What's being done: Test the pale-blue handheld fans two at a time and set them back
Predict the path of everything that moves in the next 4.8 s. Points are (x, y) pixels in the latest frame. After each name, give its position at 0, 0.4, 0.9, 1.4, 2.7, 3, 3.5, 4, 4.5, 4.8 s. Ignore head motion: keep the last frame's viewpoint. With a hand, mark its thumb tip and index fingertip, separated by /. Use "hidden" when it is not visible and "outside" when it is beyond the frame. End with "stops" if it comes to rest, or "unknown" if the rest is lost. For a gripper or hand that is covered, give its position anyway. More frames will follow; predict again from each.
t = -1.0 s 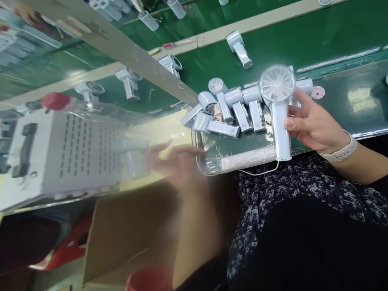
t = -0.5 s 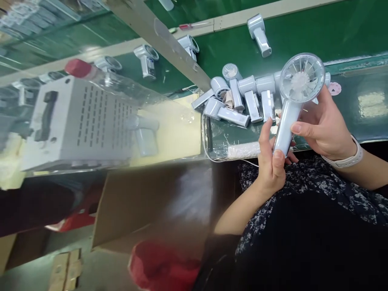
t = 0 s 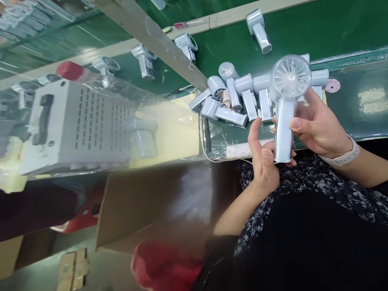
pale-blue handheld fan: (287, 103) (288, 101) (283, 105) (286, 103) (248, 70) (252, 66) (269, 64) (279, 114) (280, 130) (278, 127)
left hand: (265, 146)/(254, 117) (283, 155)/(260, 115) (288, 161)/(268, 115) (292, 163)/(260, 116) (283, 153)/(218, 95) (287, 154)/(219, 94) (282, 139)/(224, 96) (237, 164)/(188, 148) (224, 150)/(194, 138) (231, 148)/(211, 134)
right hand: (287, 126)/(283, 77) (290, 125)/(284, 70) (284, 129)/(283, 73) (289, 127)/(288, 79) (277, 97)/(252, 32) (283, 110)/(260, 12) (283, 120)/(275, 11) (286, 141)/(274, 89) (283, 141)/(280, 115) (283, 138)/(279, 115)

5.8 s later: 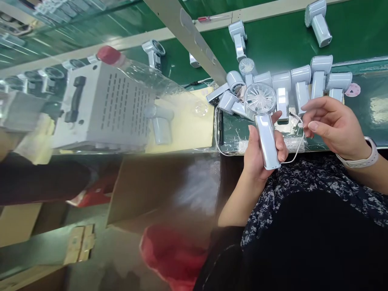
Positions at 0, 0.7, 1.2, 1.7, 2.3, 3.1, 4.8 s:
pale-blue handheld fan: (263, 121) (250, 108) (240, 105) (274, 121) (264, 117) (262, 132) (169, 118)
white charging cable: (287, 162) (285, 164) (283, 164) (285, 162) (287, 162) (273, 163) (273, 163)
left hand: (246, 114)/(281, 112) (216, 106)/(268, 104) (217, 108)/(261, 111) (271, 122)/(285, 121) (253, 109)/(278, 119) (262, 142)/(258, 143) (199, 136)/(193, 130)
right hand: (303, 125)/(302, 113) (297, 118)/(299, 117) (294, 121)/(295, 116) (297, 122)/(293, 111) (295, 123)/(295, 110) (275, 157)/(267, 140) (332, 83)/(330, 80)

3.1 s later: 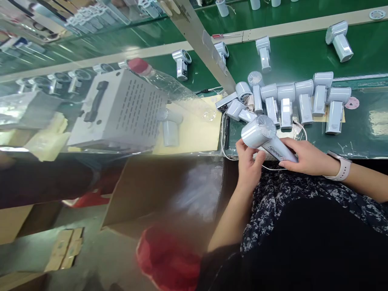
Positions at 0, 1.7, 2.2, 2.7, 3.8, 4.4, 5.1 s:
pale-blue handheld fan: (267, 139) (180, 123) stops
pale-blue handheld fan: (339, 40) (339, 40) (338, 26) (281, 29) (250, 110) (258, 108) (258, 113)
pale-blue handheld fan: (264, 53) (264, 53) (264, 53) (264, 29) (233, 122) (240, 129) (241, 138)
white charging cable: (273, 170) (273, 170) (273, 170) (273, 170) (283, 171) (279, 169) (284, 169)
left hand: (266, 148)/(262, 149) (205, 141)/(200, 135) unknown
right hand: (278, 163)/(270, 147) (333, 96)/(331, 93) (309, 55)/(313, 49) (287, 48)/(287, 54) (281, 153)/(278, 153) (276, 158)/(285, 166) (284, 145)/(292, 158)

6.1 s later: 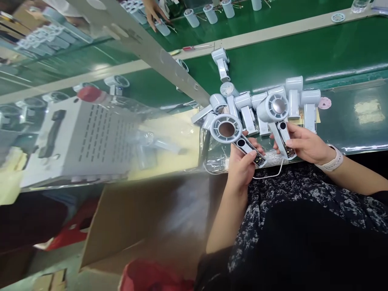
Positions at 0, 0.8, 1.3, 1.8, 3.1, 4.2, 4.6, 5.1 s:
pale-blue handheld fan: (279, 121) (280, 125) (282, 132) (285, 124) (290, 141) (290, 135) (294, 122) (297, 114)
pale-blue handheld fan: (236, 139) (242, 142) (233, 148) (239, 143) (237, 138) (246, 150) (248, 134) (251, 130)
left hand: (257, 152)/(246, 136) (261, 155)/(252, 136) (248, 153)/(247, 143) (251, 150)/(249, 142) (259, 146)/(248, 145) (268, 165)/(261, 144) (254, 145)/(257, 132) (262, 149)/(254, 131)
right hand: (281, 143)/(274, 131) (282, 142)/(276, 126) (282, 143)/(277, 131) (284, 136)/(279, 128) (288, 155)/(286, 142) (292, 127)/(283, 134) (294, 113)/(284, 119) (306, 110)/(290, 104)

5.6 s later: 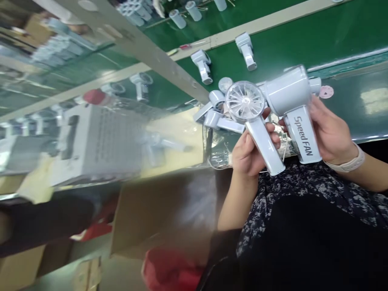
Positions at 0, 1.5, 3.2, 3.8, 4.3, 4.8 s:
pale-blue handheld fan: (296, 111) (297, 114) hidden (349, 91) hidden hidden
pale-blue handheld fan: (254, 122) (263, 123) hidden (216, 143) (239, 109) (274, 49)
left hand: (254, 135)/(263, 124) (268, 145)/(257, 125) unknown
right hand: (303, 101)/(293, 93) (301, 106)/(290, 104) unknown

